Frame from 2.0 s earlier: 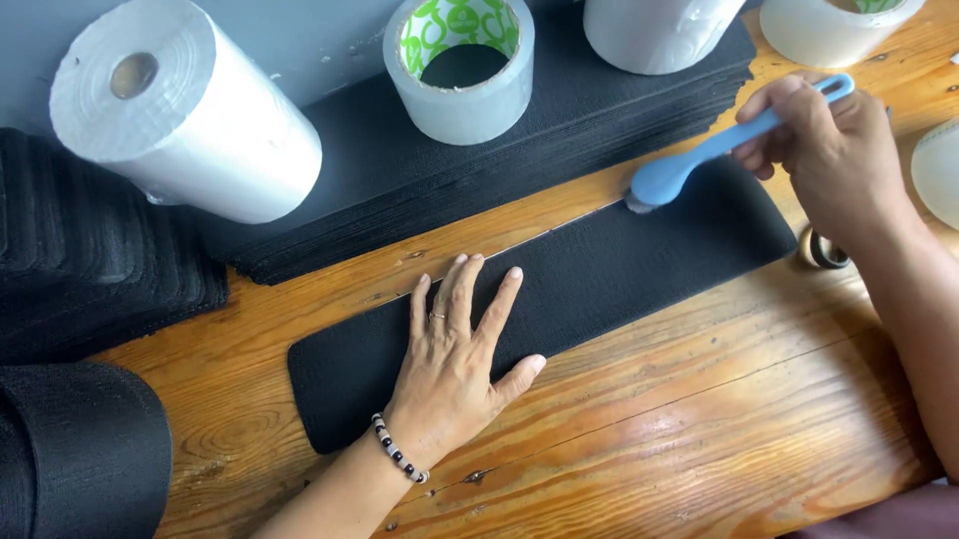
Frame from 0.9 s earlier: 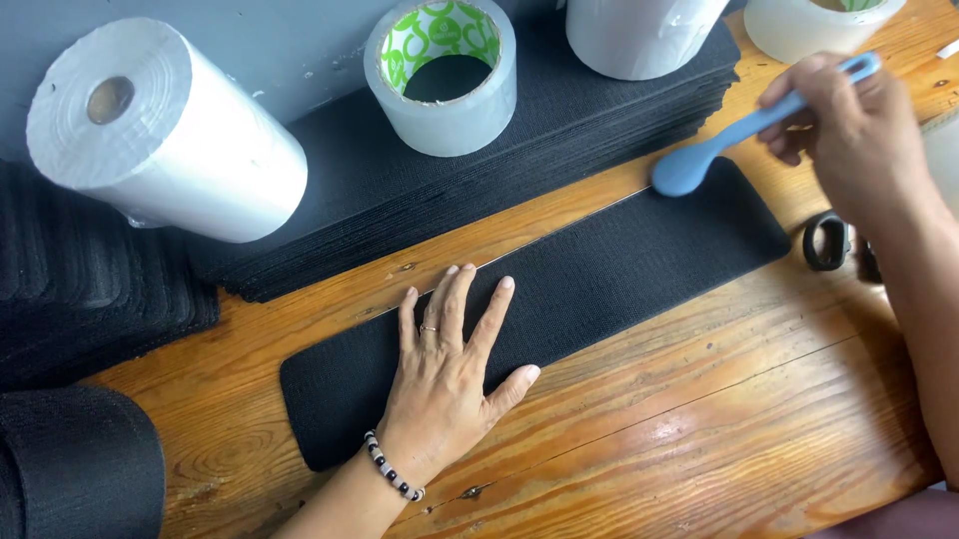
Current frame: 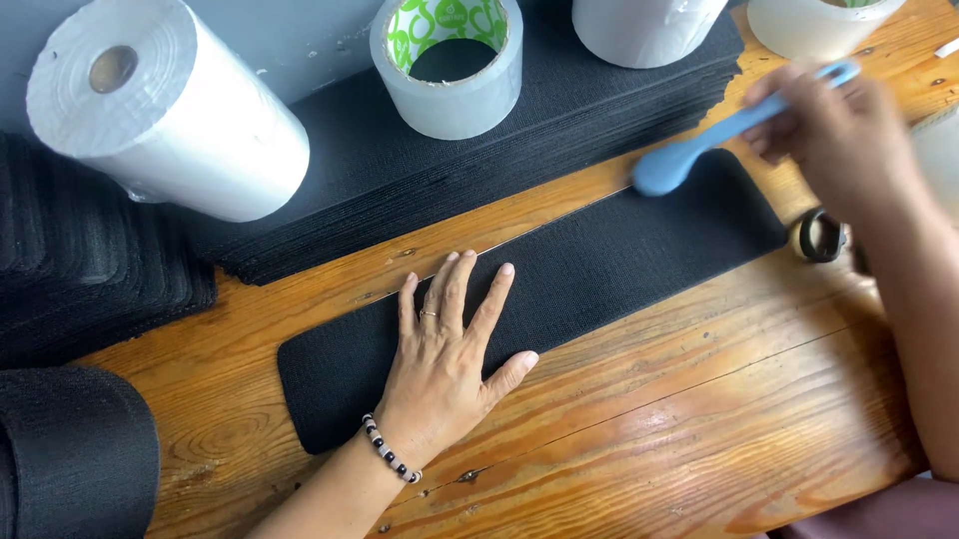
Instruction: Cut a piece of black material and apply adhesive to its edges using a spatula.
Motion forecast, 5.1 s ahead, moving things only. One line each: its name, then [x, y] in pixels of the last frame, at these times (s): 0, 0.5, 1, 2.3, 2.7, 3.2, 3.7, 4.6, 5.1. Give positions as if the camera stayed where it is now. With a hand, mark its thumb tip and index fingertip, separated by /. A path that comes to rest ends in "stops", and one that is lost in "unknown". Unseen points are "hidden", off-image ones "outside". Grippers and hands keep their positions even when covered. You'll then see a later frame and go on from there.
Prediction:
light blue long-handled brush: [733, 127] [737, 125] [725, 136] [826, 153] [794, 116] [802, 91] [806, 86] [788, 95] [757, 111]
right hand: [783, 76]/[751, 102] [790, 71]/[751, 108] [774, 80]/[740, 115] [843, 75]/[826, 132] [849, 42]/[809, 90] [869, 39]/[824, 68] [873, 39]/[832, 62] [856, 40]/[808, 72] [815, 49]/[776, 87]

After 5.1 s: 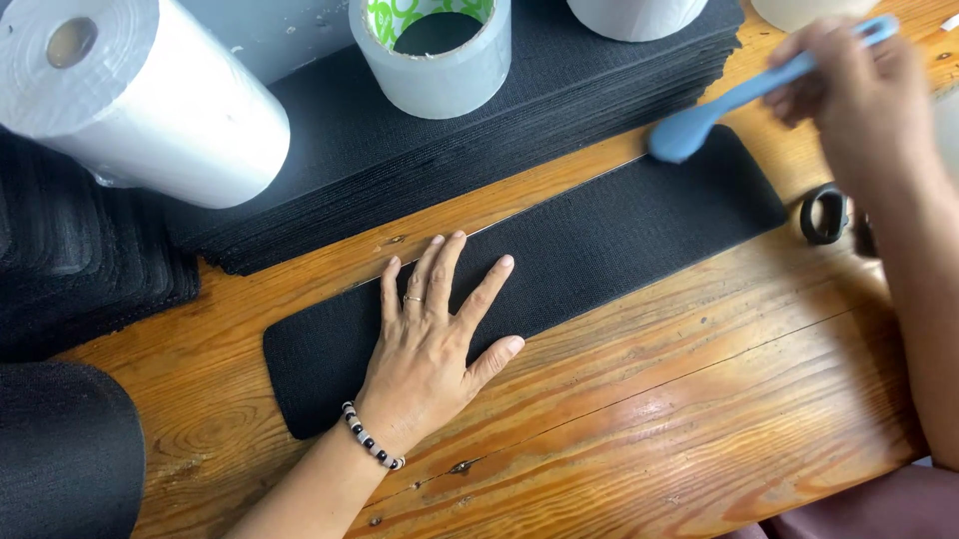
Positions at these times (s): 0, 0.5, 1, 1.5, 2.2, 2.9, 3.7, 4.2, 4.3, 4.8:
light blue long-handled brush: [757, 88] [760, 84] [817, 63] [819, 115] [669, 233] [743, 97] [738, 97] [682, 131] [606, 182] [626, 170]
right hand: [818, 21]/[777, 63] [824, 16]/[783, 58] outside/[855, 33] [859, 33]/[831, 87] [676, 172]/[665, 216] [805, 35]/[764, 72] [793, 40]/[758, 77] [729, 78]/[696, 109] [638, 139]/[609, 172] [665, 118]/[638, 154]

